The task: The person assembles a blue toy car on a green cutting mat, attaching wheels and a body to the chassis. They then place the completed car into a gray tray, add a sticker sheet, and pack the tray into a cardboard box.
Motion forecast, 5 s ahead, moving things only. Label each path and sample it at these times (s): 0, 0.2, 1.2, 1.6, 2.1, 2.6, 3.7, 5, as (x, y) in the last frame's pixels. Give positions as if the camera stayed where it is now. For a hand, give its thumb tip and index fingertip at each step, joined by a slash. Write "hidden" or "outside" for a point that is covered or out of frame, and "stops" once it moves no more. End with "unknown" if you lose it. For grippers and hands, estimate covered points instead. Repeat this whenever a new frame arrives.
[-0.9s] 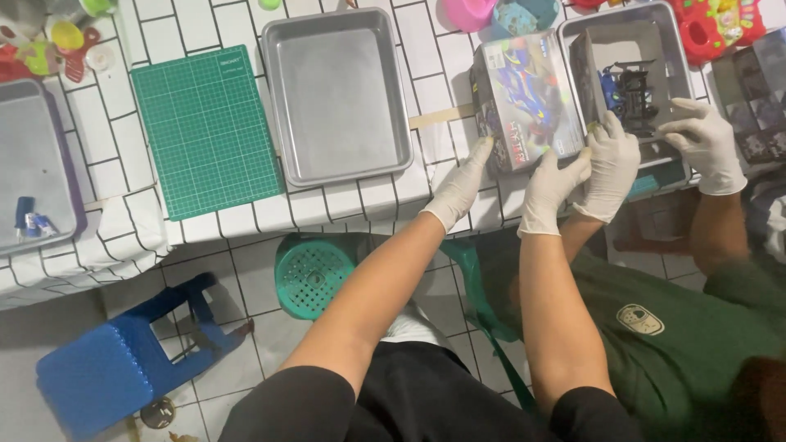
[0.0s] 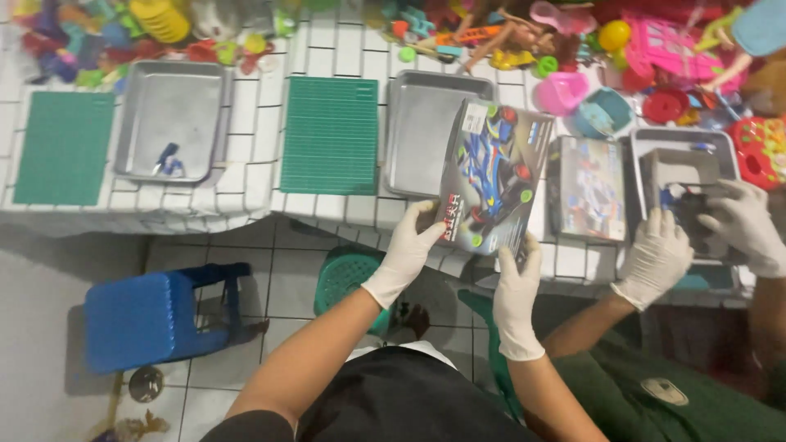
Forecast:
printed toy car box lid: (494, 176) (394, 196) (45, 226) (0, 168) outside outside outside outside
blue plastic stool: (160, 317) (160, 317) (160, 317) (160, 317) (160, 317) hidden (170, 267) (174, 252)
left hand: (445, 223)/(430, 203) (349, 244)/(336, 225) (6, 284)/outside outside outside outside outside outside
right hand: (500, 249)/(528, 233) (411, 262)/(430, 240) (41, 273)/(88, 242) (21, 201)/(58, 180) outside/(30, 145) outside (116, 244)/(126, 256) (185, 239)/(175, 231)

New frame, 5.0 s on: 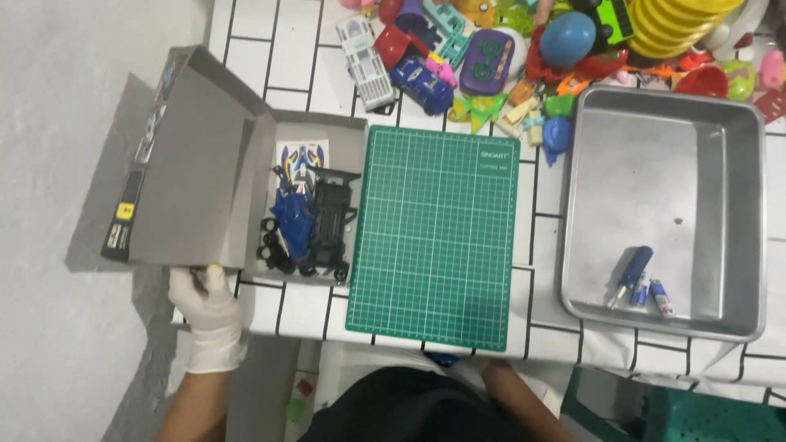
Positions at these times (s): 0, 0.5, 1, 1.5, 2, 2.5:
printed toy car box lid: (190, 160) (197, 168) (197, 172) (252, 205) (271, 199) (271, 199)
cardboard box base with toy car parts: (307, 196) (307, 196) (319, 201) (653, 201) (705, 196) (684, 182)
left hand: (215, 267)/(196, 252) (216, 268)/(197, 251) (220, 268)/(183, 244) (253, 300)/(207, 267) (240, 316)/(201, 284) (284, 301)/(259, 274)
right hand: (470, 346)/(451, 331) (431, 361)/(414, 352) (369, 245)/(367, 246) (739, 273)/(739, 214) outside (764, 210)/(782, 176)

